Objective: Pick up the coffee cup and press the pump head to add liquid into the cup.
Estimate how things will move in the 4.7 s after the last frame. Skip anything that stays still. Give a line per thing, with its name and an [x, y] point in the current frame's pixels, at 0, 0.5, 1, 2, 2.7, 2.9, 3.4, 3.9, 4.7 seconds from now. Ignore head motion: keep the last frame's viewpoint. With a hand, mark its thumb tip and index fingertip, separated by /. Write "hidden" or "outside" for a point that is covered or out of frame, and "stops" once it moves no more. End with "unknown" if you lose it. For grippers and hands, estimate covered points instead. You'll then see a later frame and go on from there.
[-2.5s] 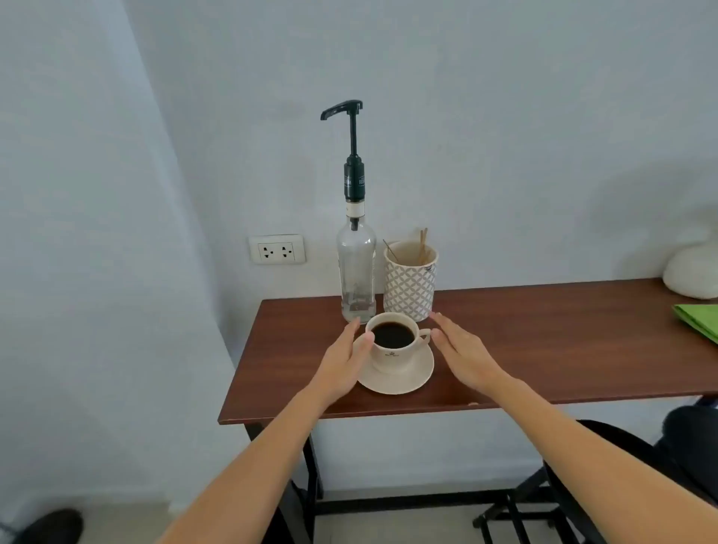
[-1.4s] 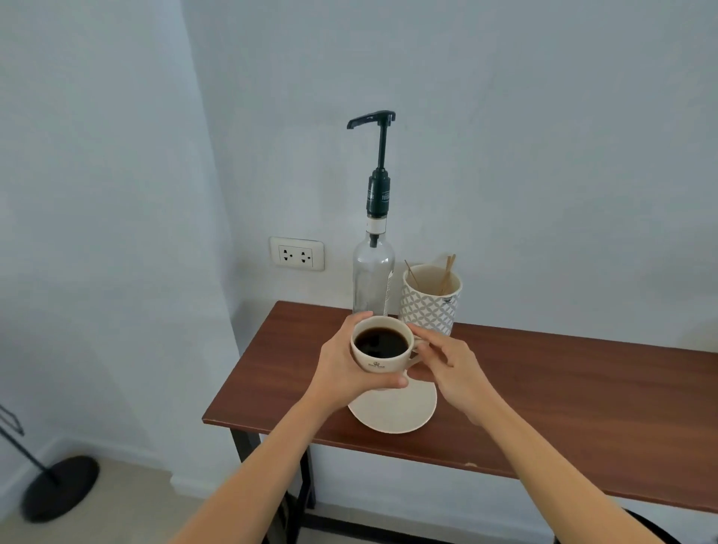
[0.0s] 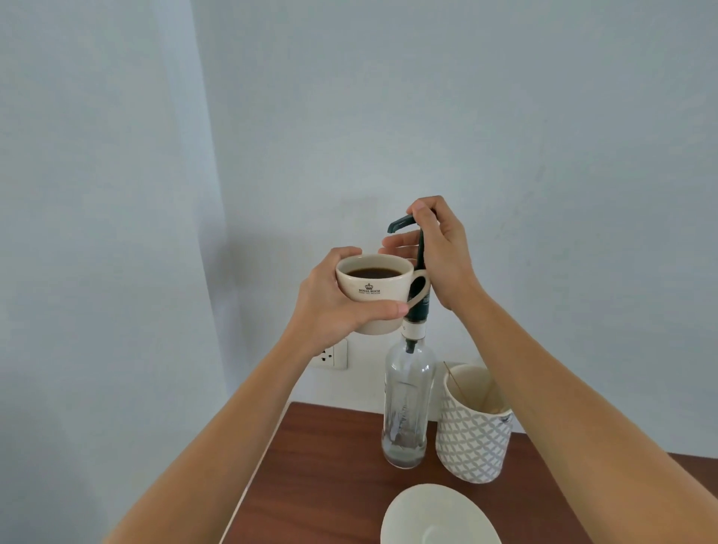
right hand: [415, 206]/[407, 219] [415, 204]/[409, 218] [417, 205]/[409, 220] [415, 209]/[407, 223] [416, 209]/[410, 222] [416, 212]/[410, 224] [416, 215]/[409, 226] [414, 221]/[408, 230] [415, 206]/[409, 219]

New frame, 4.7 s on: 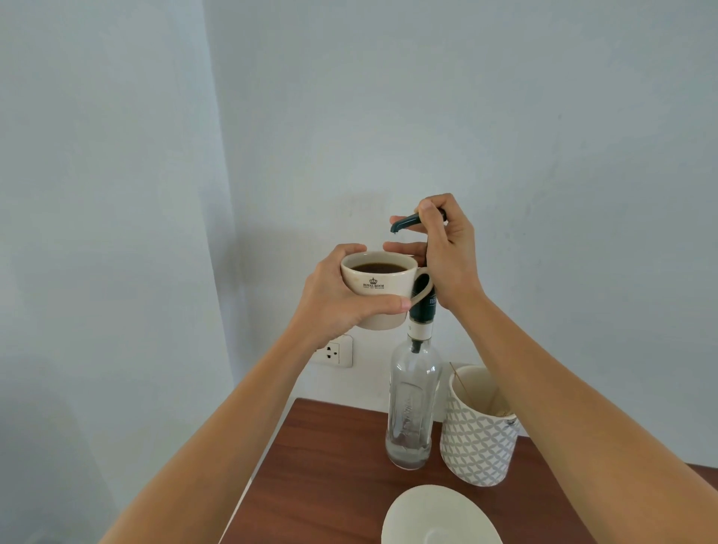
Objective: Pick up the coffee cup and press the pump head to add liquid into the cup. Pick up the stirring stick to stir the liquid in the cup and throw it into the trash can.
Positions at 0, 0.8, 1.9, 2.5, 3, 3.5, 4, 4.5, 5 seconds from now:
white coffee cup: [379, 288] [379, 289] [378, 290] [377, 290] [393, 341] [432, 447] [447, 513] [452, 527] [450, 529]
left hand: [410, 303]/[371, 251] [409, 305]/[372, 251] [409, 306]/[370, 253] [412, 309]/[371, 252] [428, 371]/[387, 299] [461, 498]/[426, 411] outside/[445, 473] outside/[446, 478] outside/[431, 471]
right hand: [423, 204]/[416, 217] [423, 212]/[414, 224] [422, 220]/[416, 232] [432, 202]/[430, 198] [455, 310]/[432, 326] [481, 435]/[466, 442] [494, 507]/[481, 517] [500, 518]/[486, 528] [519, 421]/[532, 409]

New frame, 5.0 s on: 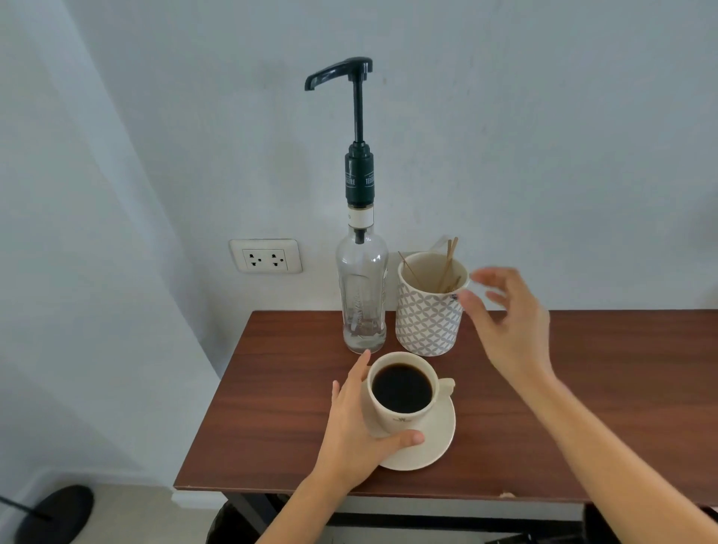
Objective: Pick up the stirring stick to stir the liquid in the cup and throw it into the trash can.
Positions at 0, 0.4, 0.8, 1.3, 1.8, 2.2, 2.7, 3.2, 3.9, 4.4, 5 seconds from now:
wooden stirring stick: hidden hidden [453, 257] [443, 230] [449, 364] [437, 348] [421, 345] [409, 345] [435, 350] [440, 348] [441, 353]
right hand: [461, 291]/[474, 279] [439, 298]/[441, 288] [444, 241]/[461, 229] [481, 190]/[478, 193] [442, 357]/[444, 368] [429, 345]/[428, 355] [415, 342]/[416, 353] [400, 343]/[400, 353] [428, 342]/[431, 353] [432, 341]/[431, 352] [429, 349]/[432, 362]

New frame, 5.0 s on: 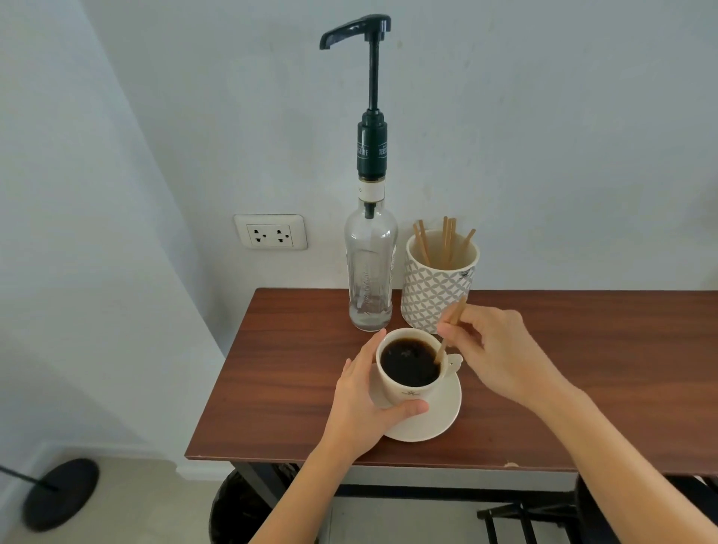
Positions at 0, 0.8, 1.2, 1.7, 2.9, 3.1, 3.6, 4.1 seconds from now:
wooden stirring stick: [451, 329] [415, 332] [423, 343] [432, 347] [456, 335] [451, 328] [456, 322] [458, 335]
right hand: [440, 324]/[442, 338] [409, 324]/[404, 335] [414, 336]/[415, 353] [422, 341]/[422, 356] [448, 325]/[444, 341] [445, 319]/[440, 336] [449, 313]/[449, 329] [452, 324]/[448, 335]

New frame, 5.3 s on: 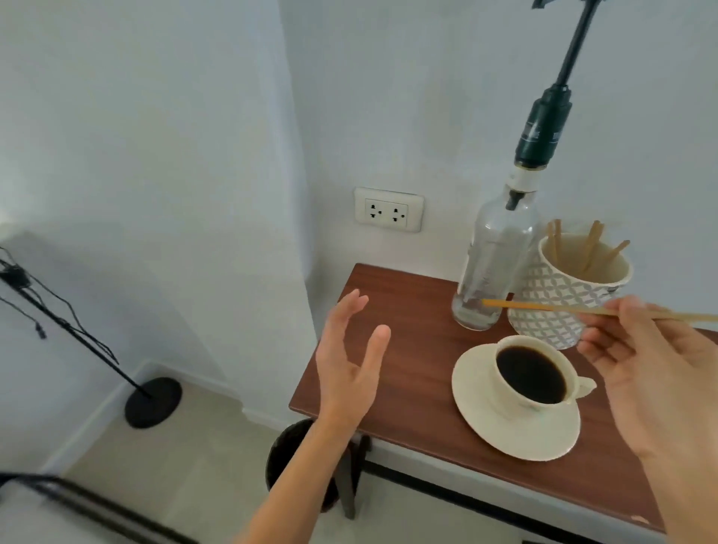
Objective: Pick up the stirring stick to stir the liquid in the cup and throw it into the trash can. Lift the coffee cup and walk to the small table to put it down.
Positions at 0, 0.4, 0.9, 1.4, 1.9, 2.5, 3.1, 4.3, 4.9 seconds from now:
white coffee cup: [531, 379] [531, 379] [531, 379] [531, 379] [531, 379] [531, 379] [514, 402] [497, 454] outside
white saucer: [515, 403] [515, 403] [515, 403] [515, 403] [515, 403] [515, 403] [498, 423] [483, 474] outside
wooden stirring stick: [600, 311] [259, 335] [264, 402] hidden hidden hidden hidden hidden hidden
left hand: [383, 322]/[363, 294] [222, 287]/[216, 270] [235, 290]/[230, 267] [222, 278]/[223, 257] [365, 318]/[373, 291] [476, 403]/[464, 367] [465, 423]/[462, 386] [442, 510]/[414, 433] outside
right hand: [635, 292]/[608, 303] [262, 332]/[252, 337] [271, 393]/[278, 392] [251, 323]/[260, 315] [408, 333]/[409, 323] [593, 410]/[602, 381] [556, 456]/[570, 429] [539, 529]/[556, 465] outside

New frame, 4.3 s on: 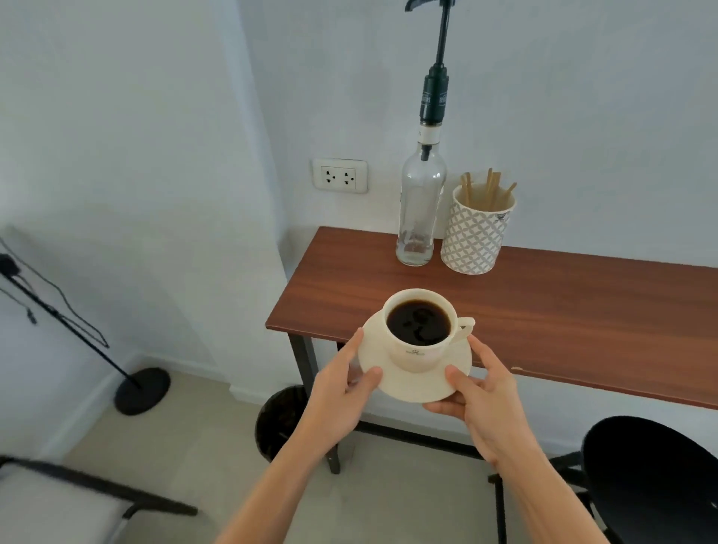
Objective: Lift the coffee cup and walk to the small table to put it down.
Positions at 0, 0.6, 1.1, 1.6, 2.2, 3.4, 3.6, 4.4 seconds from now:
white coffee cup: [418, 331] [178, 484] hidden hidden hidden outside outside outside
white saucer: [415, 357] [203, 505] outside hidden hidden outside outside outside
left hand: [378, 367]/[359, 324] outside unknown
right hand: [444, 369]/[458, 332] [239, 520]/[237, 450] unknown

